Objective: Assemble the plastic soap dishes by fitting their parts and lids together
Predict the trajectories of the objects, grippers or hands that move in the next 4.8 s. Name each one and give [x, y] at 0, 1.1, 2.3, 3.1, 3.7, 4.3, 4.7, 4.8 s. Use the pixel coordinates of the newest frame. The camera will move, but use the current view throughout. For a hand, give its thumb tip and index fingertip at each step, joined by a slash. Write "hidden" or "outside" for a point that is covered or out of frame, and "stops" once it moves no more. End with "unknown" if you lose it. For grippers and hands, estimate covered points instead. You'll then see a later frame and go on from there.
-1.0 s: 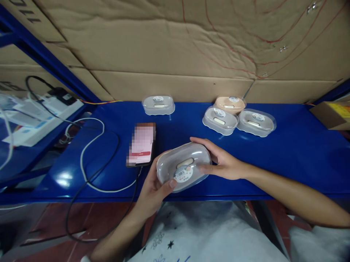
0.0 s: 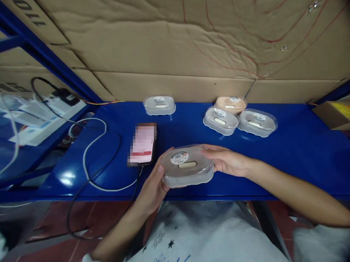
gray soap dish with clear lid: [187, 167] [186, 165] [188, 169] [186, 165] [187, 167] [186, 168] [183, 173] [183, 173]
left hand: [162, 162]/[171, 149] [167, 168]/[168, 148] [185, 190]/[166, 157] [187, 191]/[170, 149] [187, 190]/[171, 150] [188, 193]/[171, 152] [188, 200]/[170, 156] [189, 200]/[171, 155]
right hand: [198, 152]/[189, 149] [204, 171]/[190, 144] [203, 185]/[191, 148] [203, 187]/[189, 148] [202, 187]/[189, 148] [198, 188]/[187, 154] [197, 194]/[184, 160] [196, 193]/[183, 160]

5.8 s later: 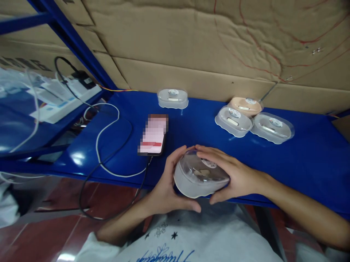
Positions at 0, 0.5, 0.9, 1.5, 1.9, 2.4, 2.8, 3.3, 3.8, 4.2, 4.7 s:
gray soap dish with clear lid: [200, 174] [199, 168] [203, 169] [207, 169] [209, 136] [201, 114] [203, 102] stops
gray soap dish body: [234, 122] [234, 122] [234, 122] [234, 122] [234, 122] [234, 122] [234, 122] [220, 142] [210, 166] [211, 169] [206, 164]
clear soap dish lid: [234, 117] [234, 117] [234, 117] [234, 117] [234, 117] [234, 117] [234, 117] [221, 138] [213, 158] [224, 125] [233, 119]
left hand: [200, 214]/[184, 147] [196, 189]/[189, 148] [206, 192]/[194, 147] [202, 185]/[198, 150] [196, 175]/[192, 147] [196, 175]/[197, 153] [196, 176]/[199, 156] [197, 177]/[197, 152] [202, 185]/[194, 151] [199, 187]/[205, 163] [202, 182]/[197, 150]
right hand: [210, 205]/[197, 153] [206, 190]/[197, 155] [208, 185]/[196, 161] [212, 184]/[197, 158] [212, 151]/[208, 128] [204, 140]/[201, 127] [201, 121]/[201, 106] [218, 156]/[212, 134] [217, 172]/[210, 140] [221, 135]/[224, 119] [213, 184]/[206, 168]

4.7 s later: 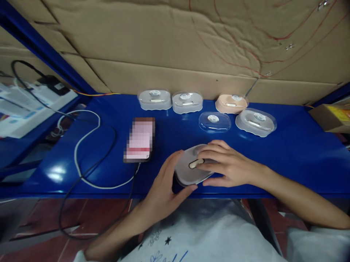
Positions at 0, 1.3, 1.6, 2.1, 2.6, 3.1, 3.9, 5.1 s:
gray soap dish body: [196, 164] [207, 138] [208, 143] [210, 141] [200, 159] [190, 161] [193, 164] [190, 172]
clear soap dish lid: [214, 122] [214, 122] [214, 122] [214, 122] [214, 122] [214, 122] [209, 129] [192, 169]
cream soap dish tray: [196, 164] [202, 176] [194, 176] [193, 172] [191, 176] [190, 160] [194, 164] hidden
left hand: [193, 183]/[185, 152] [195, 193]/[195, 161] [191, 198]/[176, 154] [185, 189]/[170, 144] [191, 185]/[168, 142] [182, 173]/[167, 142] [181, 175]/[173, 146] [188, 203]/[176, 151]
right hand: [204, 184]/[195, 168] [207, 157]/[201, 134] [204, 192]/[189, 162] [210, 157]/[201, 144] [205, 173]/[197, 162] [200, 187]/[187, 173] [207, 143]/[209, 119] [200, 195]/[193, 157]

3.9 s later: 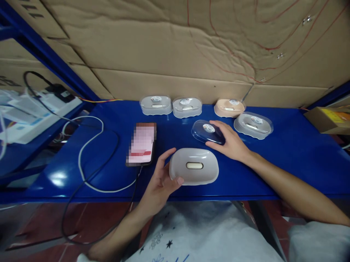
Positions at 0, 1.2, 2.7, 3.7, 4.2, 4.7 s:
gray soap dish body: [194, 166] [191, 174] [198, 122] stops
clear soap dish lid: [208, 132] [193, 170] [198, 118] stops
gray soap dish body: [254, 127] [254, 127] [254, 127] [214, 189] [208, 180] [203, 176]
clear soap dish lid: [255, 122] [255, 122] [255, 122] [206, 156] [204, 144] [207, 142]
cream soap dish tray: hidden hidden hidden [213, 186] [207, 179] [201, 174]
left hand: [182, 177]/[174, 149] [189, 203]/[177, 154] [186, 182]/[188, 162] [201, 200]/[198, 167] [198, 196]/[200, 192] [199, 195]/[197, 188]
right hand: [207, 146]/[208, 122] [201, 197]/[193, 159] [223, 134]/[226, 110] [212, 177]/[200, 152] [208, 157]/[201, 141] [209, 198]/[200, 179]

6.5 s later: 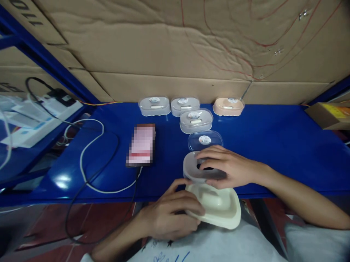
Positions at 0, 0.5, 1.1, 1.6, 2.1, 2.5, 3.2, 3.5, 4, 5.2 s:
gray soap dish body: [203, 167] [193, 156] [199, 163] [205, 170] [204, 179] [197, 161] [187, 165] [185, 166] [188, 162] [183, 167]
cream soap dish tray: [213, 205] [189, 184] [196, 176] [167, 154] [169, 151] [171, 165] [188, 162] [187, 163] [164, 162] [182, 164]
left hand: [196, 220]/[204, 223] [172, 226]/[175, 234] [169, 200]/[156, 167] [138, 169]/[149, 152] [147, 160]/[157, 146] [165, 168]/[173, 155] [164, 181]/[171, 155] [162, 181]/[171, 155] [162, 170]/[174, 154] [152, 164]/[171, 158]
right hand: [207, 184]/[201, 173] [205, 189]/[195, 171] [213, 174]/[200, 178] [207, 186]/[209, 168] [213, 196]/[214, 190] [206, 181]/[206, 175] [207, 178]/[195, 175] [205, 179]/[195, 176] [206, 175]/[195, 175] [210, 156]/[203, 138]

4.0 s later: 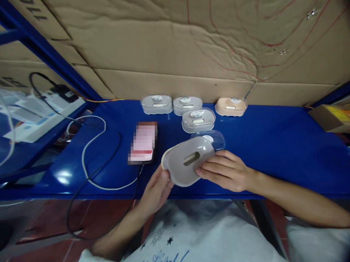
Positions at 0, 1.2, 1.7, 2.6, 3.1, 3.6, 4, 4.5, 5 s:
gray soap dish body: [190, 161] [184, 165] [190, 167] [186, 167] [192, 167] [195, 167] [213, 146] [232, 127] [225, 128]
clear soap dish lid: [210, 139] [209, 142] [209, 134] [187, 163] [194, 173] [195, 164] [213, 142] [233, 123] [225, 124]
cream soap dish tray: [166, 160] [184, 163] [190, 165] hidden hidden hidden hidden hidden hidden
left hand: [164, 169]/[176, 153] [154, 161]/[173, 156] [165, 162]/[180, 157] [170, 177]/[177, 155] [184, 197]/[177, 160] [169, 172]/[178, 152] [182, 176]/[184, 153] [185, 180]/[193, 168] [185, 182]/[195, 172]
right hand: [207, 175]/[197, 174] [211, 156]/[205, 138] [224, 139]/[214, 128] [205, 182]/[194, 166] [205, 183]/[201, 137] [208, 183]/[199, 147] [223, 162]/[214, 130] [237, 141]/[236, 115] [242, 119]/[244, 103]

